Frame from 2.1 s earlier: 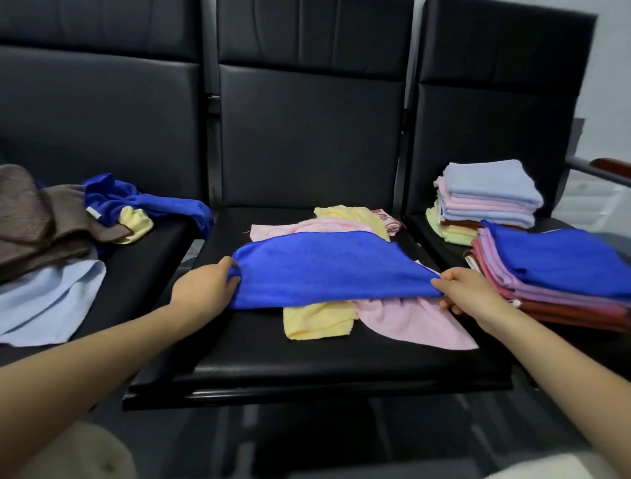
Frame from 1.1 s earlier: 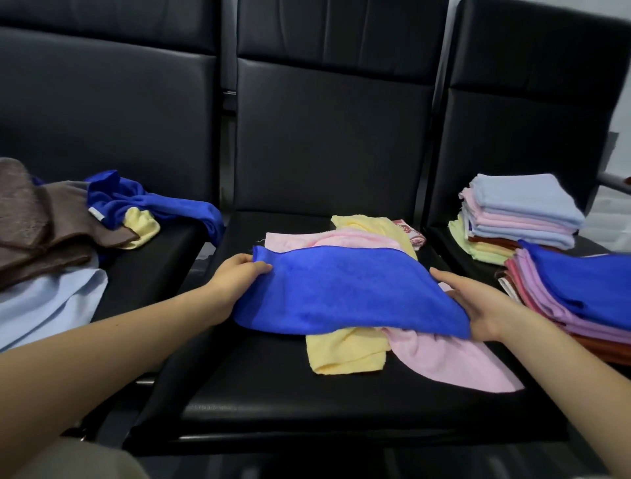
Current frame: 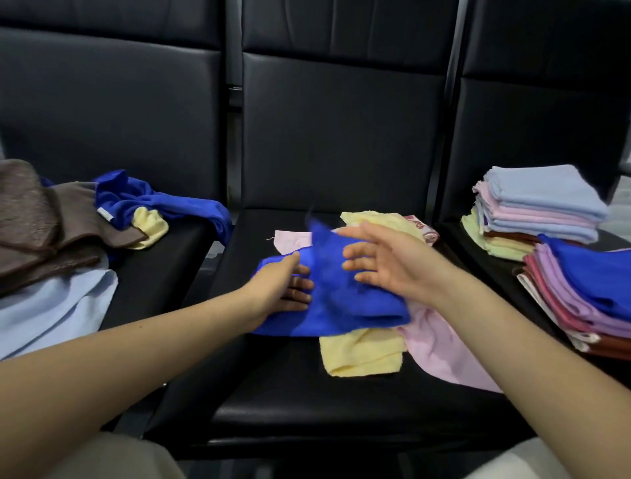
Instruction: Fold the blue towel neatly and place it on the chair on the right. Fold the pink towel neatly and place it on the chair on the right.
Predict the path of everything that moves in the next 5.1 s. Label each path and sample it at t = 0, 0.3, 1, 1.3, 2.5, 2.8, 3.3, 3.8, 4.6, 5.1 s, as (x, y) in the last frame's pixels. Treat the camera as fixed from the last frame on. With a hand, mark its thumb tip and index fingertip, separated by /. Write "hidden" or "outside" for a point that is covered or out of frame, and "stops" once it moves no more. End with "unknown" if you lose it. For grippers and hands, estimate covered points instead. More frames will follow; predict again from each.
royal blue towel: (333, 292) (341, 290) (308, 295) (387, 258) outside stops
light pink towel: (439, 341) (439, 341) (439, 341) (439, 341) (439, 341) (439, 341) (385, 289) (394, 264) (378, 298) (365, 270)
left hand: (301, 254)/(312, 273) (318, 259)/(320, 264) (273, 269)/(270, 275) (328, 241)/(326, 247) (487, 254)/(492, 248) (382, 264)/(390, 265) (304, 241)/(283, 248) (290, 199)/(299, 198) (286, 238)/(292, 247) (265, 218)/(242, 208)
right hand: (354, 225)/(339, 234) (374, 245)/(369, 240) (322, 273)/(329, 277) (379, 219)/(362, 224) (560, 253)/(552, 247) (446, 263)/(441, 269) (411, 257)/(425, 265) (484, 187)/(461, 192) (432, 235)/(429, 243) (390, 204)/(399, 196)

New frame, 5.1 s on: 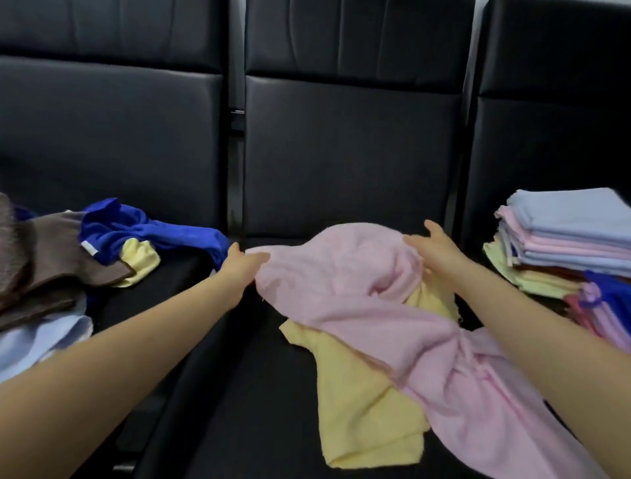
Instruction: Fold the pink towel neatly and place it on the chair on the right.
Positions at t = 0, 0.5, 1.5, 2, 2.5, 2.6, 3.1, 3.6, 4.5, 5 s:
light pink towel: (380, 316) (421, 359) (355, 396) (342, 394) (361, 379) (361, 375) (369, 398) (376, 407) (365, 373) (381, 388)
left hand: (266, 253)/(241, 241) (343, 310)/(346, 346) (268, 293)/(256, 310) (264, 312)/(265, 322) (258, 274)/(260, 287) (282, 288)/(268, 300) (276, 364)/(254, 372) (289, 345)/(289, 349) (286, 308)/(285, 297) (350, 409)/(352, 411)
right hand: (406, 238)/(416, 228) (455, 331)/(455, 340) (391, 371)/(414, 392) (377, 287)/(372, 298) (484, 269)/(481, 272) (451, 284)/(453, 294) (433, 403)/(448, 411) (421, 387)/(465, 410) (465, 334)/(477, 343) (381, 462)/(409, 452)

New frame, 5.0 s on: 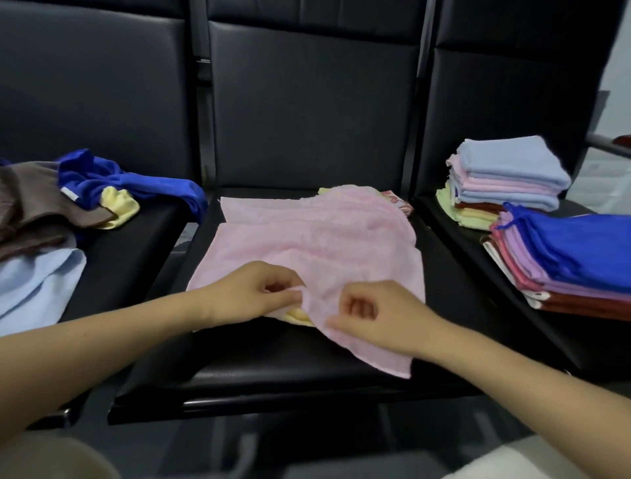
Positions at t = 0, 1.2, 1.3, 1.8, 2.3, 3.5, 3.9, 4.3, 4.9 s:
light pink towel: (320, 262) (318, 251) (314, 251) (319, 250) (330, 245) (335, 253) (329, 281) (332, 267) (327, 272)
left hand: (307, 296)/(309, 300) (274, 234)/(250, 247) (286, 228)/(264, 243) (263, 227)/(244, 234) (256, 223)/(248, 230) (267, 219)/(264, 229) (276, 291)/(267, 309) (244, 212)/(242, 224) (248, 210)/(248, 217)
right hand: (326, 321)/(349, 319) (374, 233)/(383, 256) (332, 265)/(349, 274) (357, 225)/(373, 240) (406, 231)/(414, 239) (417, 231)/(413, 237) (405, 308)/(412, 317) (416, 227)/(414, 239) (384, 192)/(381, 199)

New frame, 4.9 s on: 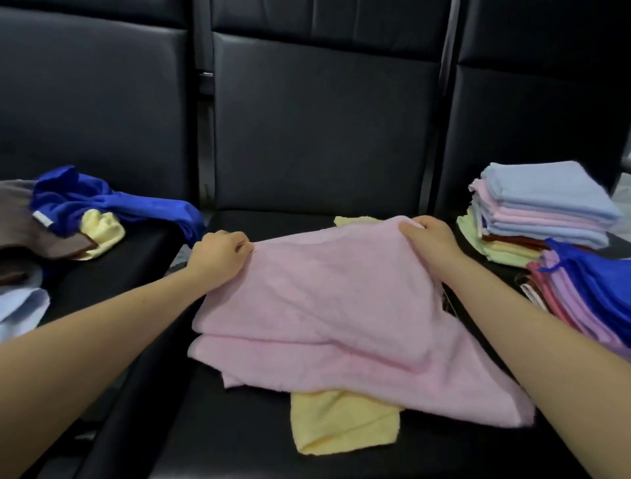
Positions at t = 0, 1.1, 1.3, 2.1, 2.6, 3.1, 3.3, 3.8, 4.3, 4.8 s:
light pink towel: (335, 316) (383, 194) (425, 95) (335, 346) (320, 335) (335, 337) (335, 337) (330, 322) (339, 301) (352, 361)
left hand: (246, 239)/(246, 247) outside/(175, 47) outside (228, 170)/(227, 185) (239, 216)/(237, 224) (269, 229)/(270, 220) (304, 314)/(304, 318) (330, 446)/(310, 409) (237, 316)/(220, 315) (233, 327)/(222, 369)
right hand: (402, 223)/(398, 230) (544, 2)/(530, 28) outside (452, 203)/(450, 206) (404, 231)/(401, 234) (414, 240)/(414, 246) (383, 330)/(398, 346) (387, 398)/(391, 401) (472, 316)/(458, 320) (505, 325)/(489, 339)

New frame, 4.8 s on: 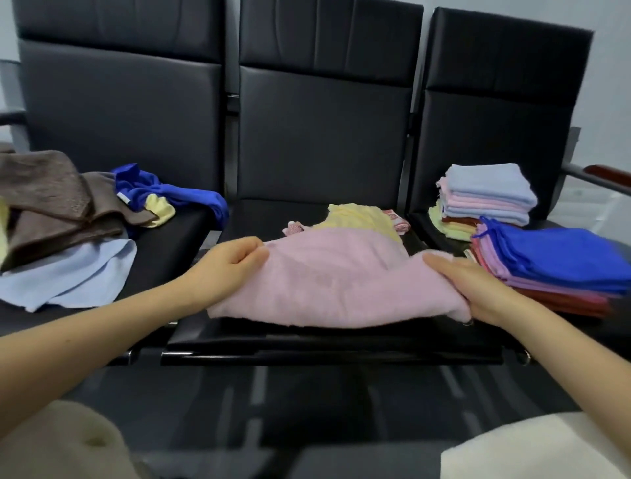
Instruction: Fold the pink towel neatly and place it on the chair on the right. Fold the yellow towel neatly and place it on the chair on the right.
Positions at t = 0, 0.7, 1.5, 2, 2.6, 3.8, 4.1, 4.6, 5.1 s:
light pink towel: (335, 281) (327, 273) (327, 269) (331, 266) (316, 264) (281, 266) (302, 232) (483, 217) (550, 239)
left hand: (266, 245)/(261, 266) (259, 229)/(256, 239) (251, 242)/(237, 232) (254, 252)/(251, 232) (295, 228)/(304, 245) (266, 247)/(265, 250) (281, 201)/(288, 205) (443, 205)/(452, 199) (516, 243)/(487, 229)
right hand: (425, 254)/(416, 262) (398, 229)/(391, 241) (382, 236)/(406, 251) (400, 252)/(401, 256) (342, 201)/(327, 206) (298, 253)/(308, 262) (324, 220)/(319, 223) (512, 208)/(508, 202) (589, 221)/(601, 208)

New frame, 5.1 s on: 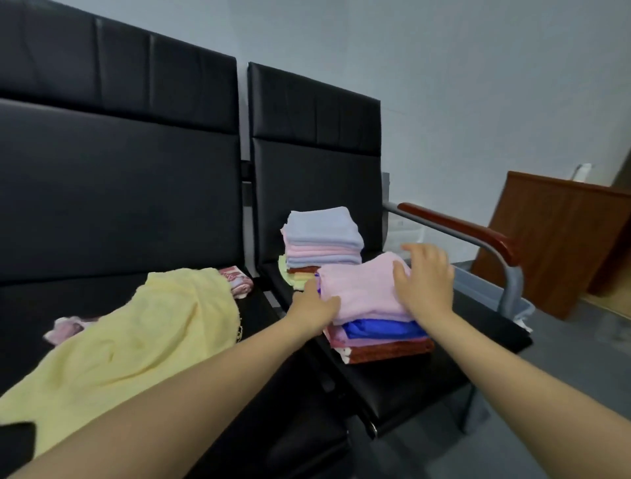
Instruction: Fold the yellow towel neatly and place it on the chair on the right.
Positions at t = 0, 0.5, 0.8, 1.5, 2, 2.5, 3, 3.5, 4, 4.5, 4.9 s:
light pink towel: (367, 289) (327, 293) stops
pale yellow towel: (138, 341) (147, 376) (140, 378) (139, 356) (162, 359) (108, 367) (137, 378) (112, 372) (111, 387) (114, 390) (106, 388)
left hand: (341, 297)/(319, 280) (101, 312)/(97, 305) (97, 333)/(79, 359) (10, 303)/(3, 325) (106, 320)/(92, 340) outside (75, 314)/(58, 331) (13, 293)/(26, 300) (21, 358)/outside (55, 339)/(33, 348) (24, 294)/(19, 302)
right hand: (396, 262)/(403, 248) (207, 326)/(231, 342) (198, 321)/(215, 336) (261, 297)/(258, 310) (244, 317)/(253, 324) (256, 279)/(252, 275) (208, 328)/(224, 332) (205, 315)/(222, 320) (221, 325)/(251, 314) (222, 315)/(227, 323) (205, 296)/(205, 298)

